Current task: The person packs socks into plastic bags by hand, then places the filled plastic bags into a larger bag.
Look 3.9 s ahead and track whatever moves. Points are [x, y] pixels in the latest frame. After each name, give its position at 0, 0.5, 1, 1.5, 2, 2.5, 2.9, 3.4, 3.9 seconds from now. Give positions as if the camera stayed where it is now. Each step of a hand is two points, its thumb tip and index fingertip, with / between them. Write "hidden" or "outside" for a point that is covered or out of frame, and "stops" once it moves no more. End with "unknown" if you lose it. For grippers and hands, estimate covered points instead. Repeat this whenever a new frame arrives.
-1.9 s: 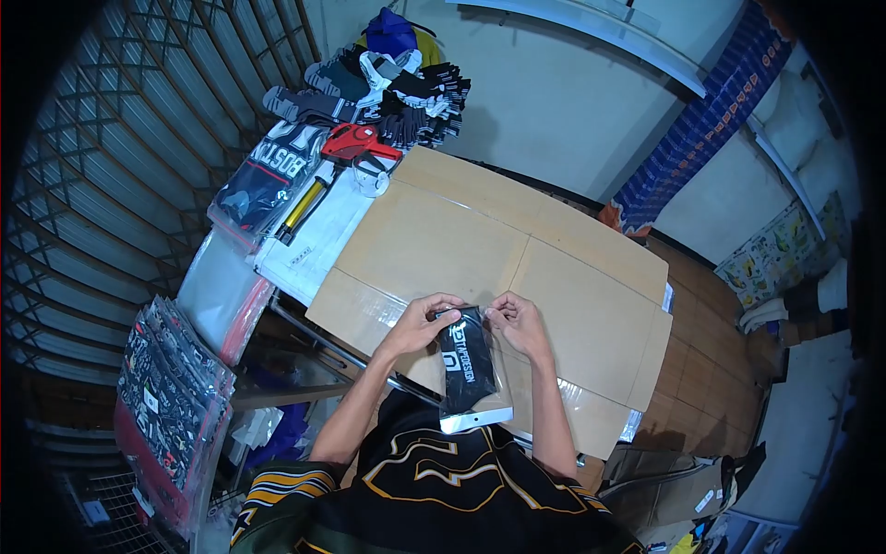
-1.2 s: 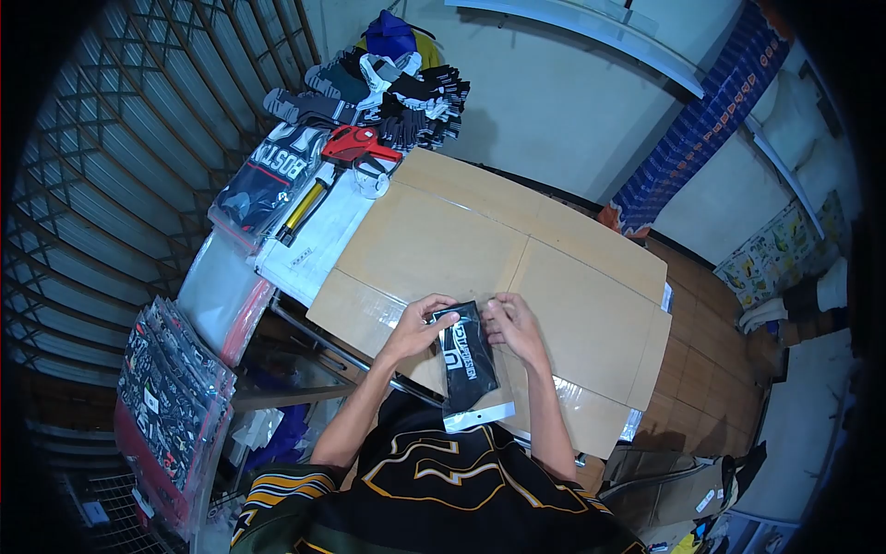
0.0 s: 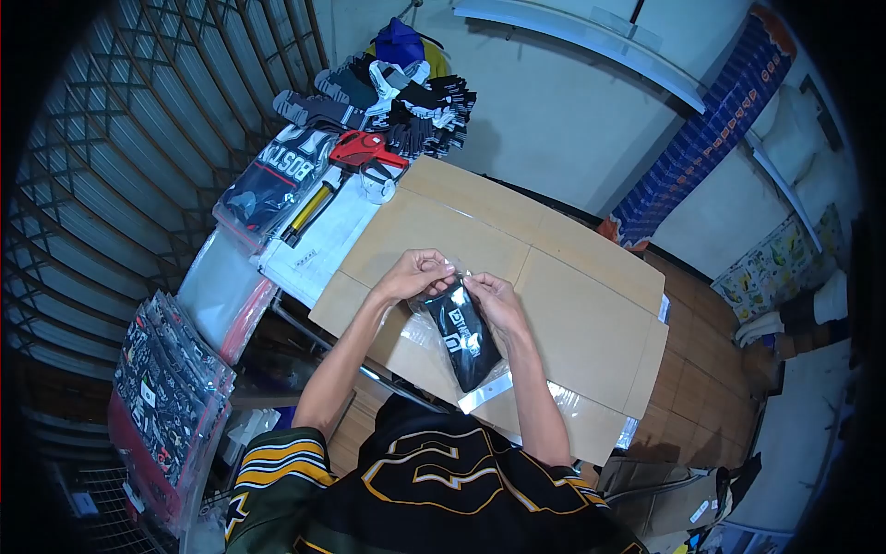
black socks in clear plastic bag: [464, 337] [464, 333] [461, 335] [459, 349] [459, 364] [470, 347] [480, 341] stops
left hand: [451, 266]/[449, 271] [422, 290]/[426, 292] [419, 285]/[424, 284] [438, 311]/[428, 297] [441, 323]/[432, 323] [443, 302]/[441, 310] [450, 303]/[445, 300] [449, 304]/[446, 303] [408, 301]/[407, 305]
right hand: [465, 278]/[462, 285] [469, 270]/[470, 277] [479, 272]/[478, 272] [474, 303]/[476, 296] [471, 319]/[474, 317] [474, 298]/[479, 290] [474, 287]/[488, 276] [453, 325]/[460, 297] [452, 325]/[455, 294]

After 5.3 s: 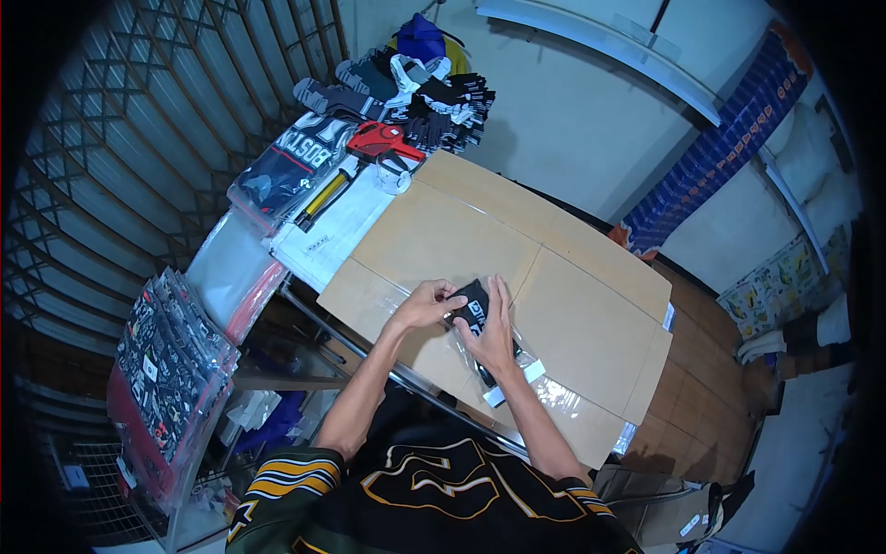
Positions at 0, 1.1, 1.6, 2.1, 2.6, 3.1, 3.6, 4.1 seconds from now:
black socks in clear plastic bag: [486, 337] [252, 503] [188, 532] [133, 506] [123, 483] stops
left hand: [461, 301]/[456, 299] [237, 533]/[240, 528] outside/[189, 553] [130, 528]/[134, 525] [115, 499]/[119, 499] [121, 493]/[127, 495] [120, 485]/[129, 488] [113, 489]/[124, 489]
right hand: [460, 320]/[491, 277] [249, 493]/[250, 487] [172, 519]/[172, 516] [118, 489]/[112, 480] [114, 475]/[113, 468] [121, 473]/[121, 458] stops

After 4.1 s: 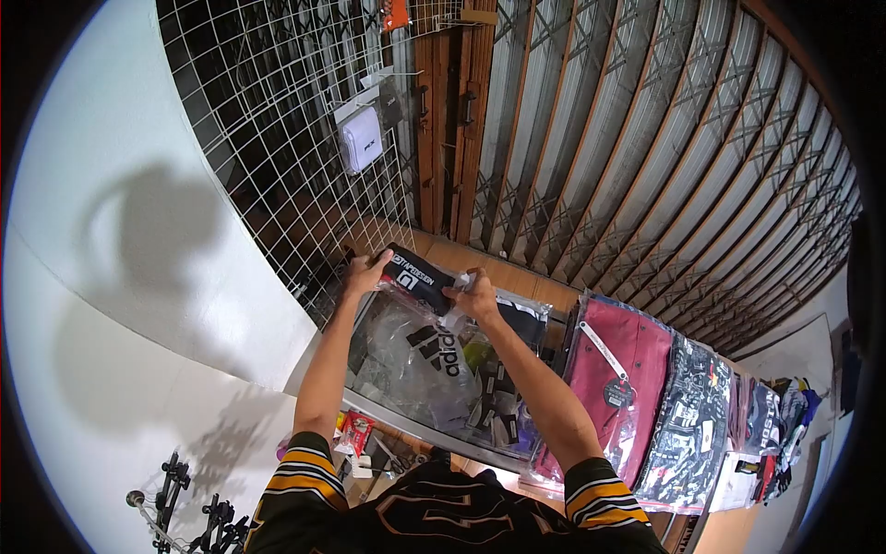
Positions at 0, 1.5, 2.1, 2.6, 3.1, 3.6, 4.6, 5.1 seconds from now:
left hand: [391, 249]/[388, 261] [407, 269]/[405, 251] [409, 267]/[403, 248] [461, 303]/[455, 280] outside outside [746, 543]/[748, 540] [773, 500]/[779, 497]
right hand: [444, 292]/[470, 274] [415, 308]/[419, 266] [421, 292]/[443, 253] [602, 357]/[599, 329] outside outside outside outside

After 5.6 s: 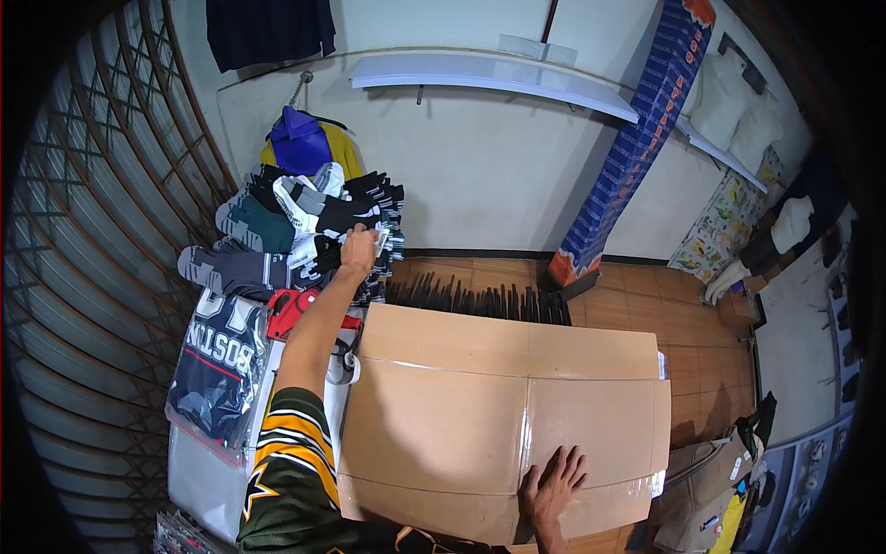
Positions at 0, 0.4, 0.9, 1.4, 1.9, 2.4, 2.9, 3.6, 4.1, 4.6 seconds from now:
white, gray and black grip socks: [314, 217] [311, 215] [288, 213] [423, 415] [491, 463] [504, 464] [514, 461] [512, 460] [518, 464] [518, 464]
left hand: [372, 246]/[375, 236] [350, 214]/[352, 202] [282, 212]/[276, 185] [449, 464]/[450, 444] [469, 453]/[445, 431] [467, 467]/[443, 450] [451, 447]/[441, 453] [443, 441]/[437, 447] [480, 463]/[439, 446] [496, 479]/[448, 444]
right hand: [535, 470]/[565, 450] [537, 470]/[566, 449] [534, 472]/[561, 451] [538, 490]/[556, 463] [562, 496]/[579, 470] [580, 480]/[581, 467] [589, 469]/[587, 461] stops

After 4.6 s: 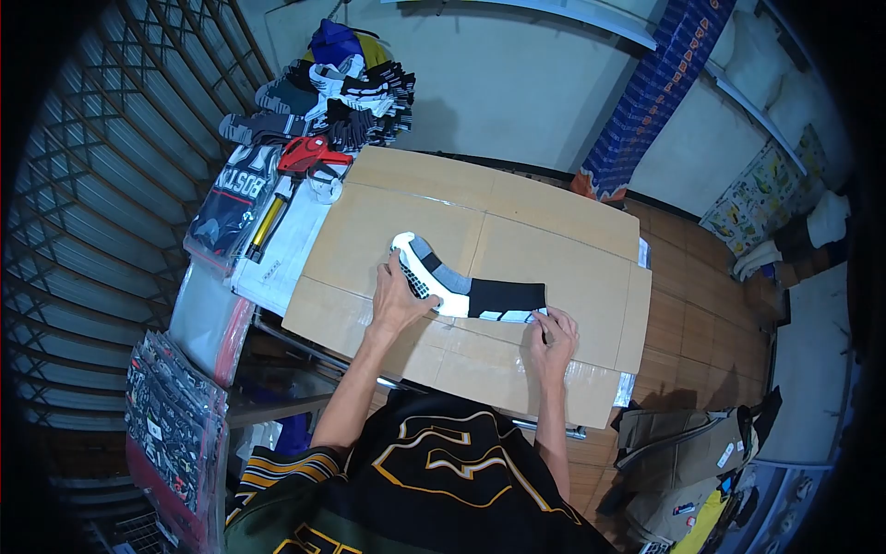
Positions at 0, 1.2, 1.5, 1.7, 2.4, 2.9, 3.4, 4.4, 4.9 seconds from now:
white, gray and black grip socks: [460, 295] [459, 296] [460, 296] [460, 296] [458, 293] [467, 296] [477, 298] stops
left hand: [434, 302]/[392, 250] [402, 257]/[379, 245] [406, 258]/[389, 249] [403, 253]/[386, 239] [434, 257]/[416, 233] [454, 261]/[437, 238] [498, 334]/[502, 318] [484, 330]/[486, 302] [485, 339]/[481, 298]
right hand: [537, 326]/[536, 315] [538, 323]/[542, 317] [536, 318]/[549, 306] [525, 308]/[539, 295] [452, 305]/[463, 280] [545, 313]/[553, 304] [526, 319]/[532, 315] [517, 311]/[534, 310] [512, 311]/[531, 310]

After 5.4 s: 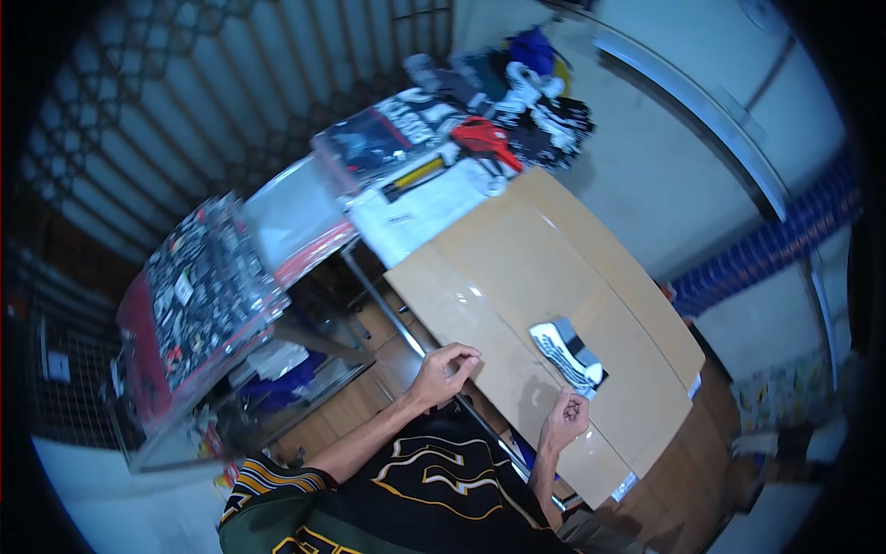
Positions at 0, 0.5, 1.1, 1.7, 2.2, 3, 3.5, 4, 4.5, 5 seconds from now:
clear plastic bag with white header: hidden hidden hidden hidden hidden [288, 431] [326, 408] [414, 353] [492, 287] [514, 279]
left hand: [474, 359]/[476, 354] [331, 405]/[333, 398] [247, 382]/[250, 386] [260, 369]/[261, 373] [244, 381]/[244, 382] [284, 439]/[282, 429] [275, 410]/[278, 405] [356, 379]/[360, 374] [478, 345]/[479, 344] [502, 343]/[502, 334]
right hand: [567, 389]/[563, 398] [391, 374]/[399, 382] [342, 429]/[346, 424] [357, 438]/[362, 435] [345, 430]/[351, 426] [279, 421]/[283, 409] [367, 412]/[362, 407] [486, 337]/[496, 326] [553, 370]/[573, 345] [557, 389]/[581, 377]

